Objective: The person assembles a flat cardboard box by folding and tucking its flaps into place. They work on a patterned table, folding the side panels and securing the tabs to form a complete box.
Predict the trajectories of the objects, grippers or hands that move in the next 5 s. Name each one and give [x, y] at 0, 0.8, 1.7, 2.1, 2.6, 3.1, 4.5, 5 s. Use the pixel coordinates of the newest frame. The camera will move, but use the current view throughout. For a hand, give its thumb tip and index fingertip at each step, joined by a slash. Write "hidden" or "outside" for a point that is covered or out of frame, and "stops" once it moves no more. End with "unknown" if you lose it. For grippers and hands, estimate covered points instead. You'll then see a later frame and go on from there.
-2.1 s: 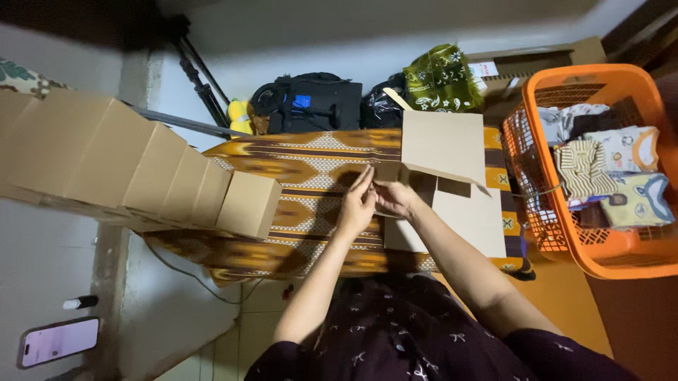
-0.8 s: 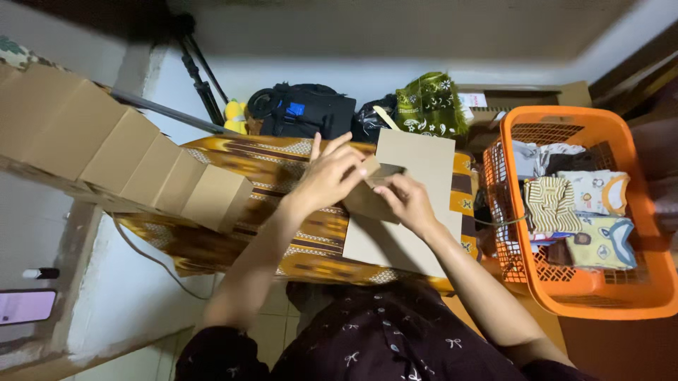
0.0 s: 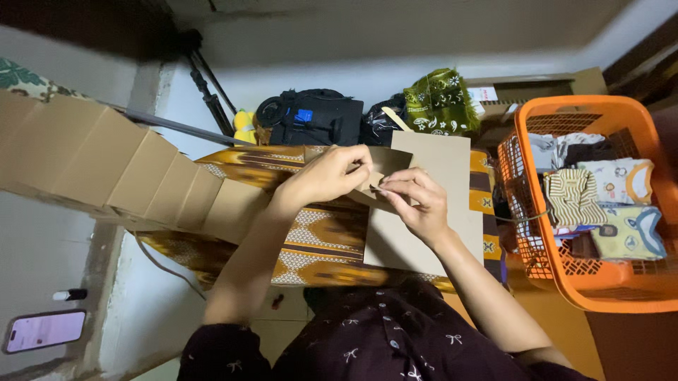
small brown cardboard box: [366, 175] [358, 170] [342, 193] [375, 215] [362, 239] [368, 235] [363, 203] [359, 184]
left hand: [368, 172]/[365, 172] [364, 182]/[362, 179] [360, 217]/[353, 199] [351, 213]/[358, 205] [357, 207]/[360, 180] [371, 210]/[356, 168] [345, 160]/[347, 161] [333, 161]/[341, 160]
right hand: [384, 192]/[384, 186] [379, 194]/[382, 193] [363, 206]/[366, 203] [364, 204]/[362, 203] [368, 201]/[361, 203] [361, 203]/[351, 191] [360, 194]/[374, 169] [376, 163]/[371, 150]

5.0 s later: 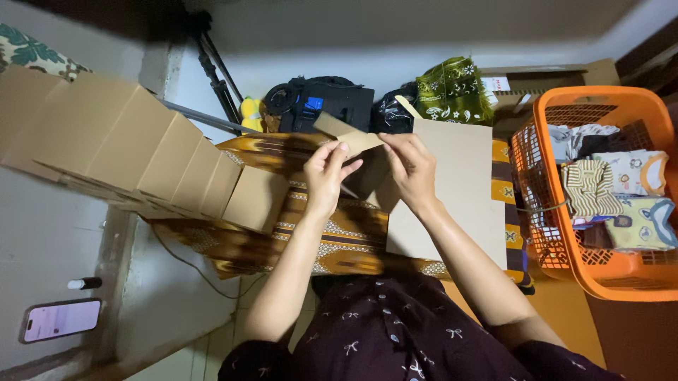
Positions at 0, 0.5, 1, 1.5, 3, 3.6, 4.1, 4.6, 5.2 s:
small brown cardboard box: [368, 169] [366, 170] [356, 165] [356, 168] [361, 193] [352, 202] [351, 207] [351, 206] [338, 202]
left hand: [342, 146]/[350, 145] [342, 148]/[348, 148] [365, 153]/[362, 149] [368, 154]/[366, 151] [371, 206]/[372, 204] [352, 199]/[347, 173] [347, 201]/[347, 190] [350, 202]/[341, 182] [312, 199]/[307, 174]
right hand: [386, 148]/[382, 135] [381, 148]/[379, 138] [373, 148]/[373, 144] [375, 151]/[374, 142] [378, 202]/[374, 201] [352, 193]/[335, 194] [348, 199]/[346, 205] [346, 203]/[338, 196] [351, 225]/[350, 205]

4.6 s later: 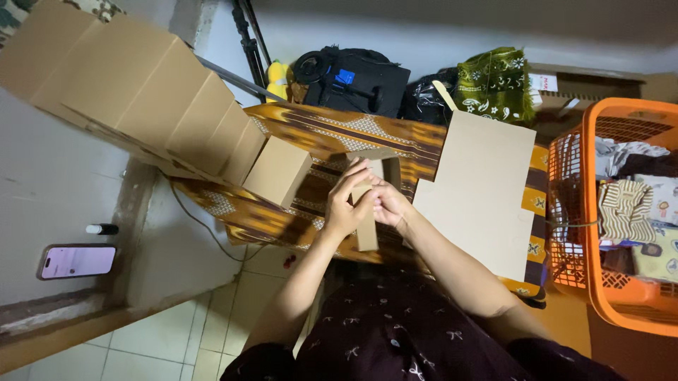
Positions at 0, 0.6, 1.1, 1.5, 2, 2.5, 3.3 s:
small brown cardboard box: [373, 194] [359, 187] [360, 206] [363, 195] [366, 191] [363, 188] [354, 170]
left hand: [373, 190]/[367, 168] [332, 180]/[330, 153] [337, 234]/[327, 211] [342, 214]/[319, 187] [335, 179]/[329, 182] [333, 173]/[330, 182] [332, 188]/[323, 180]
right hand: [367, 189]/[360, 181] [369, 213]/[370, 191] [389, 221]/[388, 194] [390, 195]/[397, 172] [386, 177]/[389, 169] [385, 164]/[386, 163] [385, 161]/[384, 157]

